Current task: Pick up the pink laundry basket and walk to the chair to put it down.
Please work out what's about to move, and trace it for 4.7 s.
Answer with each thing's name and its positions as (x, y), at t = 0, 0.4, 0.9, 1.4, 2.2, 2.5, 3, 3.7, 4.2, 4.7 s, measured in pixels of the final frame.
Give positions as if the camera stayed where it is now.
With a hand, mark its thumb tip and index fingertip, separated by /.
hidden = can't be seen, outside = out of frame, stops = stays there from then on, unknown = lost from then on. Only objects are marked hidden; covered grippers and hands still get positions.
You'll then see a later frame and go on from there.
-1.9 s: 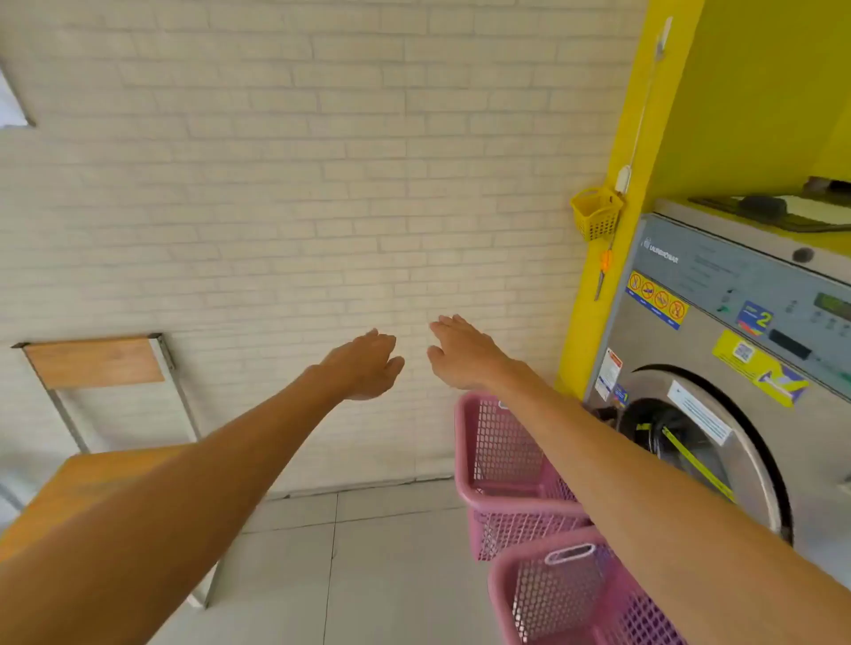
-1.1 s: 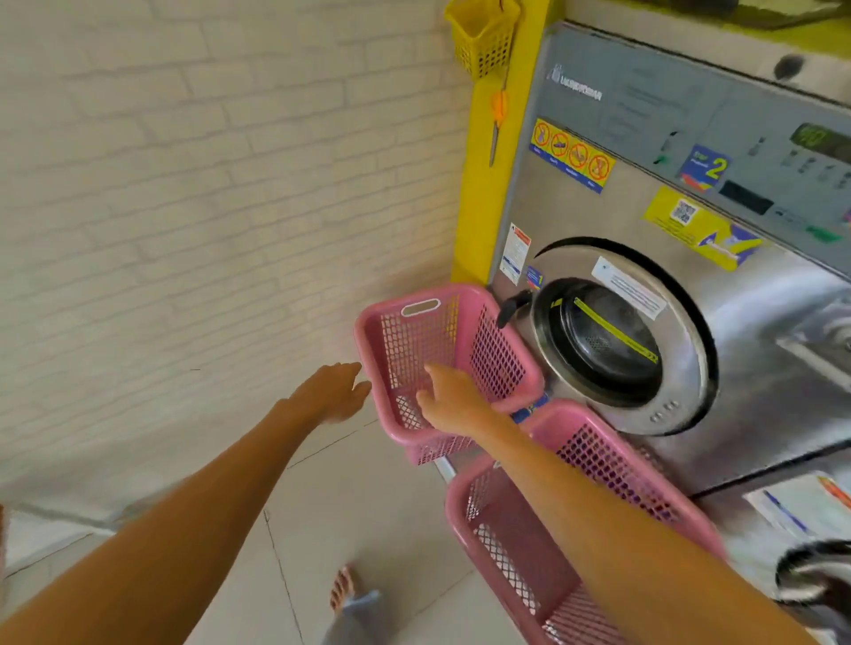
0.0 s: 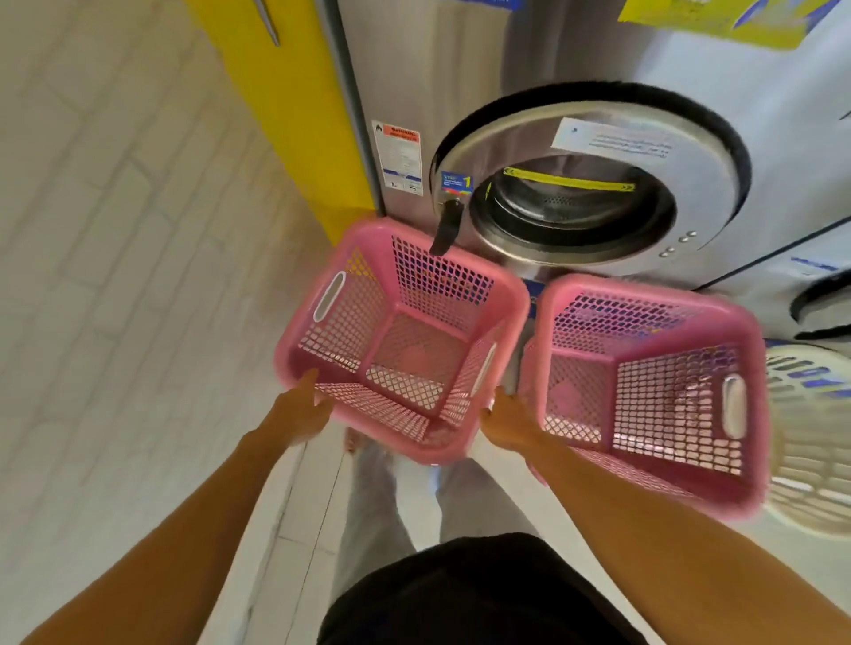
pink laundry basket: (406, 343) (411, 341) (404, 347) (378, 400) (352, 639) outside outside outside outside outside
left hand: (330, 395)/(315, 368) (329, 317)/(324, 298) (312, 318)/(331, 268) (259, 402)/(257, 350) outside outside outside outside unknown
right hand: (480, 402)/(499, 387) (470, 380)/(495, 344) (481, 384)/(505, 338) (489, 382)/(486, 324) (335, 540)/(286, 516) outside outside outside outside outside

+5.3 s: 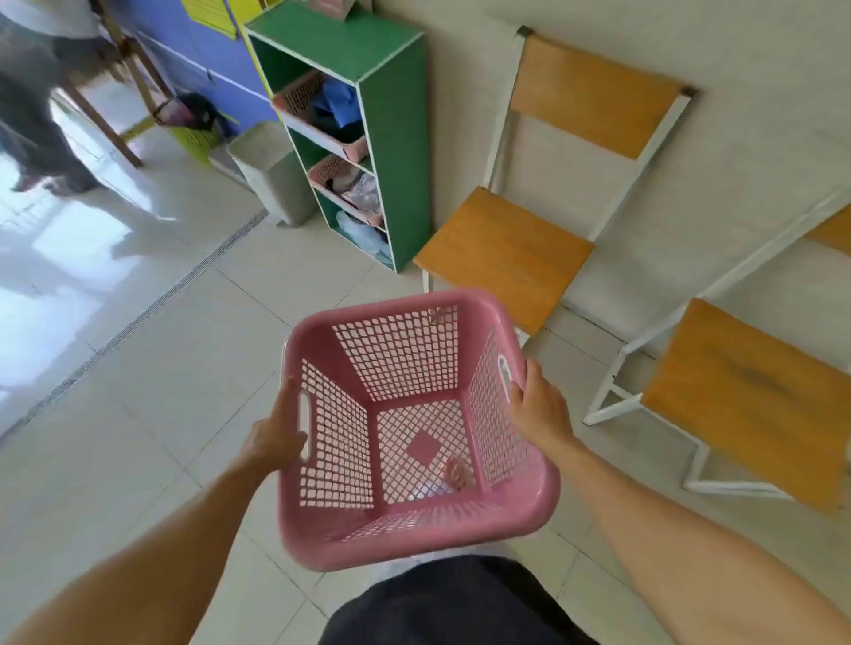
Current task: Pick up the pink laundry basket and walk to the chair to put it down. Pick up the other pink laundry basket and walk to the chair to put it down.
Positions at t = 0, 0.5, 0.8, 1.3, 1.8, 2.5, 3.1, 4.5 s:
pink laundry basket: (415, 428) (413, 384) (416, 371) (420, 366) (424, 371) (424, 358) stops
left hand: (302, 438)/(291, 373) (320, 350)/(341, 299) (338, 322)/(360, 282) (363, 317)/(359, 311) (366, 325)/(363, 320) (392, 364)/(406, 359) (609, 558)/(621, 542) outside
right hand: (514, 382)/(523, 367) (511, 377)/(522, 382) (501, 378)/(513, 385) (477, 402)/(487, 407) (485, 402)/(493, 408) (439, 404)/(444, 401) (641, 639)/(640, 629) outside

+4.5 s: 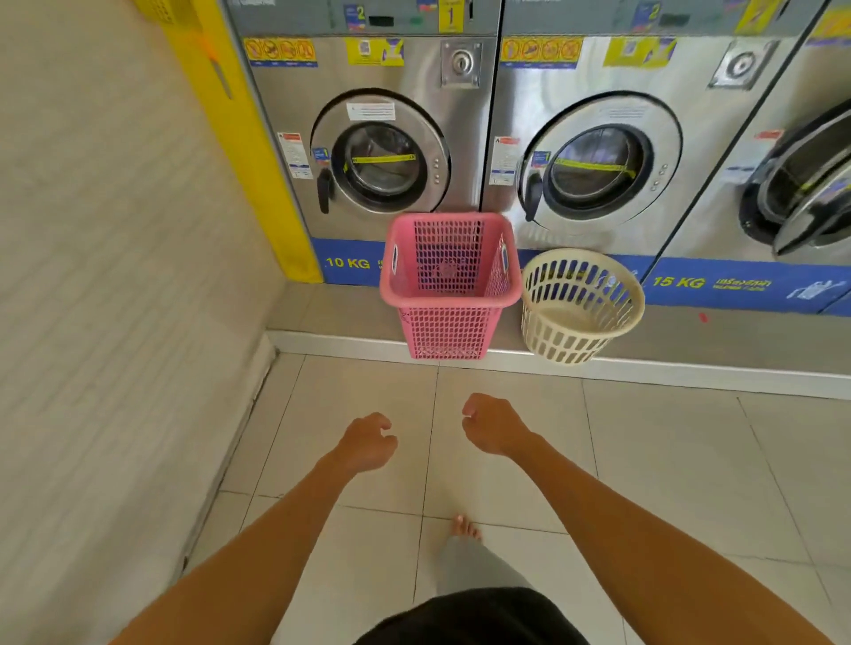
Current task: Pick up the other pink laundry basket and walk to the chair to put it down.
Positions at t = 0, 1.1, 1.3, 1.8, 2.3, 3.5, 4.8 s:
pink laundry basket: (449, 282) (449, 282) (451, 282) (449, 299) (421, 310) (420, 634) outside
left hand: (392, 441)/(389, 427) (391, 239)/(395, 245) (394, 237)/(398, 242) (397, 256)/(393, 239) (355, 266)/(346, 257) outside unknown
right hand: (469, 419)/(466, 412) (500, 241)/(501, 248) (503, 247)/(511, 247) (505, 261)/(514, 235) (466, 233)/(461, 216) (322, 522)/(281, 526) outside

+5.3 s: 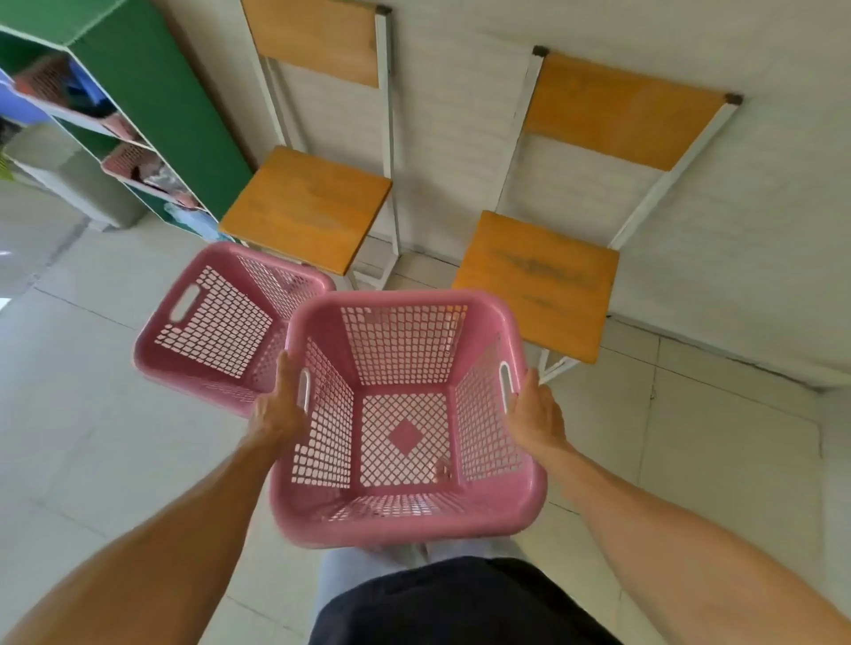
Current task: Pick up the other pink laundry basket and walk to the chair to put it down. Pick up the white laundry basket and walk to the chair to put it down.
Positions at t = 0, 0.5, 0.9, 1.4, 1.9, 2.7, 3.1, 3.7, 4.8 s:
pink laundry basket: (407, 419) (400, 402) (404, 400) (398, 387) (396, 388) (385, 370) stops
left hand: (292, 408)/(286, 345) (300, 385)/(293, 373) (322, 371)/(318, 357) (320, 360)/(316, 346) (336, 372)/(328, 340) (453, 386)/(459, 380) (686, 579)/(696, 558) outside outside
right hand: (512, 397)/(528, 368) (495, 403)/(508, 399) (487, 409)/(498, 409) (463, 410)/(473, 409) (459, 411)/(472, 406) (523, 452)/(519, 450) outside outside outside

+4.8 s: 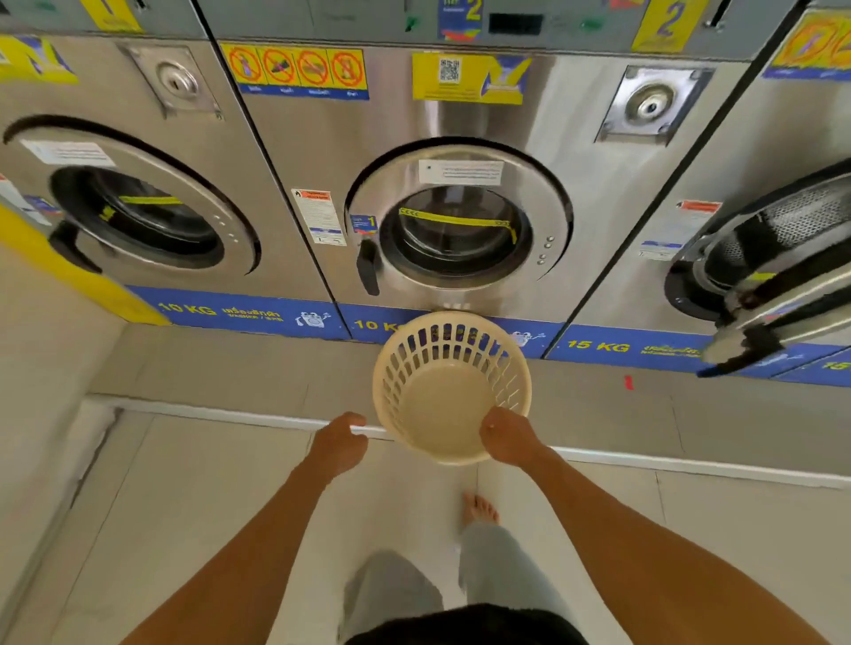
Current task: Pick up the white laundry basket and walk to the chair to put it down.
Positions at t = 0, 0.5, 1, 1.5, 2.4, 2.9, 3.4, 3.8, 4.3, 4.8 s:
round white laundry basket: (451, 387) (451, 387) (447, 390) (450, 439) outside outside outside outside outside outside
left hand: (359, 436)/(364, 432) (410, 404)/(396, 388) (398, 417)/(376, 388) (385, 442)/(356, 407) outside outside outside unknown
right hand: (487, 428)/(486, 425) (529, 380)/(535, 373) (518, 391)/(532, 370) (524, 402)/(533, 381) (376, 565)/(337, 508) outside outside outside outside outside

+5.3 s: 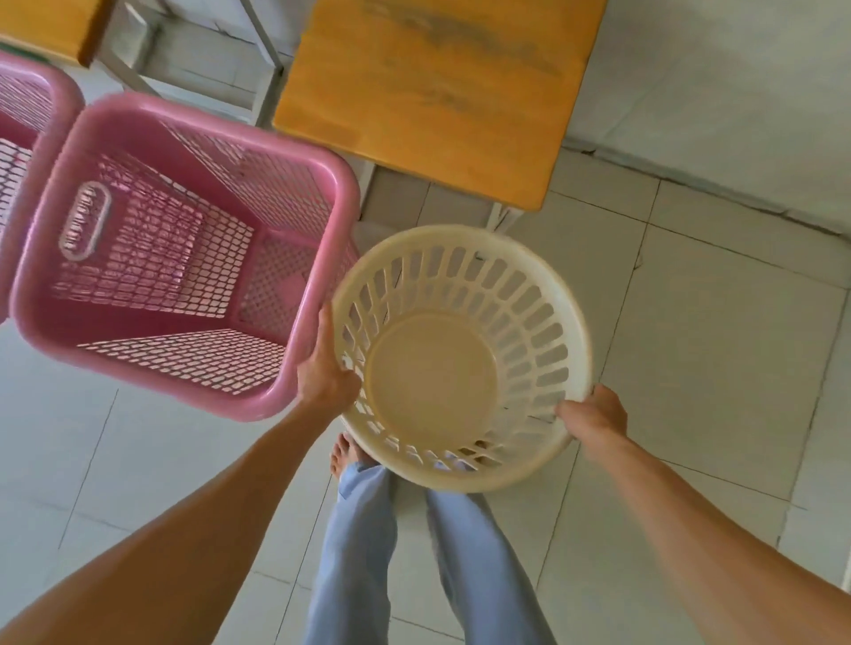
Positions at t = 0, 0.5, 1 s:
round white laundry basket: (455, 359) (428, 329) (424, 329)
left hand: (345, 374)/(321, 300) (343, 363)/(318, 310) (348, 374)/(315, 328)
right hand: (563, 413)/(573, 399) (523, 363)/(530, 352) (523, 354)/(533, 352)

